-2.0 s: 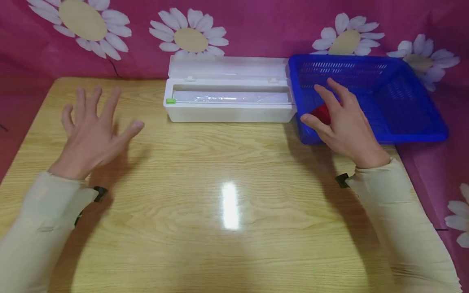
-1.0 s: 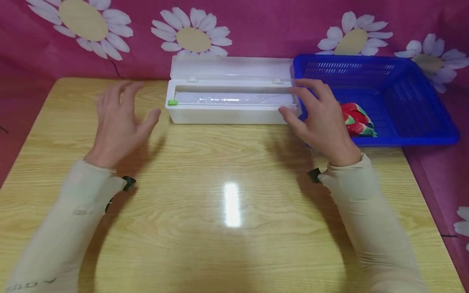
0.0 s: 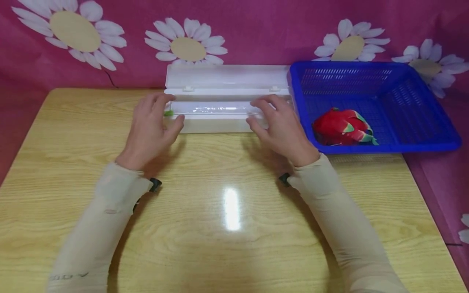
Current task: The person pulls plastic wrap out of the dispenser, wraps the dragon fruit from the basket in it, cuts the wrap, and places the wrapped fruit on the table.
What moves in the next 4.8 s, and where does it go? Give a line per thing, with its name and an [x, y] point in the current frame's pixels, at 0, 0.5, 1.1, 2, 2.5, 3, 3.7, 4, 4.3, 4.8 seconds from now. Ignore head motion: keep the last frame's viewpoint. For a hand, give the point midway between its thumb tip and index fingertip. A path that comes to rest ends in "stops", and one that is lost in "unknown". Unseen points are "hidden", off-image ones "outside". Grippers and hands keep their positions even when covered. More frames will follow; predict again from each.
left hand: [183, 110] [198, 106] [215, 111] [209, 108] [208, 110] [206, 109] [204, 109] [204, 108] stops
right hand: [253, 113] [249, 109] [249, 107] [256, 106] [260, 106] [262, 105] [262, 103] [262, 109] [267, 106] [268, 104]

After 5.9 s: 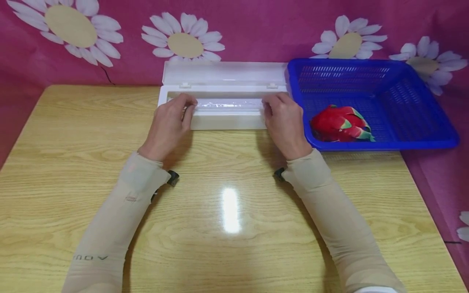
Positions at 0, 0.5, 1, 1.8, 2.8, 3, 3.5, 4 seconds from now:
left hand: [199, 106] [199, 107] [198, 106] [198, 107] [197, 108] [196, 108] [196, 112] [196, 119]
right hand: [267, 103] [272, 107] [278, 105] [276, 108] [279, 106] [280, 105] [282, 109] [284, 113]

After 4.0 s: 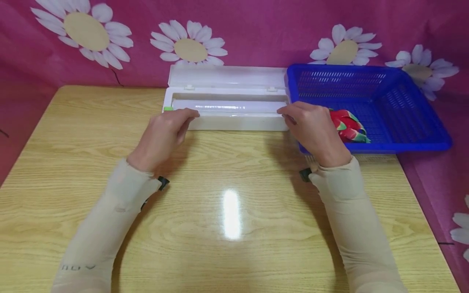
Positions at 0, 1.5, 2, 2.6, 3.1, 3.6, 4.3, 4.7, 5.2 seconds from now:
clear plastic wrap: [236, 111] [236, 118] [234, 119] [235, 120] [234, 120] [233, 122] [233, 128] stops
left hand: [199, 119] [199, 133] [199, 134] [198, 136] [197, 137] [195, 138] [192, 150] [190, 152] [191, 155]
right hand: [283, 115] [288, 123] [287, 123] [283, 125] [287, 130] [287, 133] [285, 145] [283, 148] [284, 150]

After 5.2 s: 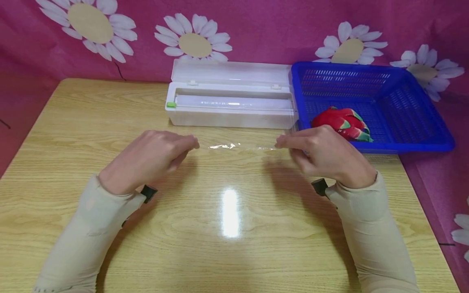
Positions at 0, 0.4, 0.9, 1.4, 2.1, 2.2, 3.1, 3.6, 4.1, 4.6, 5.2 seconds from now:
left hand: [195, 151] [193, 151] [200, 144] [197, 136] [195, 139] [194, 139] [182, 131] [179, 131] [181, 133] [180, 138] [174, 144]
right hand: [288, 148] [289, 146] [295, 140] [298, 134] [305, 133] [306, 133] [309, 135] [315, 135] [318, 139] [323, 144] [331, 149]

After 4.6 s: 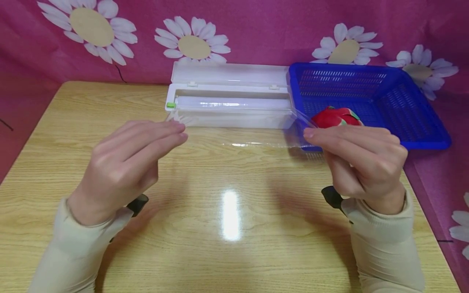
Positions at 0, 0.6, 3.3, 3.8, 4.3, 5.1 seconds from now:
clear plastic wrap: [239, 127] [239, 131] [242, 154] [241, 152] [240, 150] [234, 148]
left hand: [180, 136] [174, 142] [153, 194] unknown
right hand: [319, 141] [327, 146] unknown

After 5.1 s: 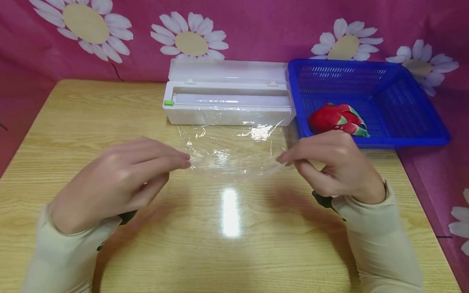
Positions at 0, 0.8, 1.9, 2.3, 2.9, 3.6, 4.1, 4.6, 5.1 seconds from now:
clear plastic wrap: [233, 146] [229, 155] [232, 168] stops
left hand: [184, 166] [197, 196] [201, 198] [200, 179] [204, 161] [202, 161] [201, 165] stops
right hand: [291, 160] [272, 192] [264, 208] [268, 197] [272, 165] [299, 128] [319, 112] [335, 105] [340, 100]

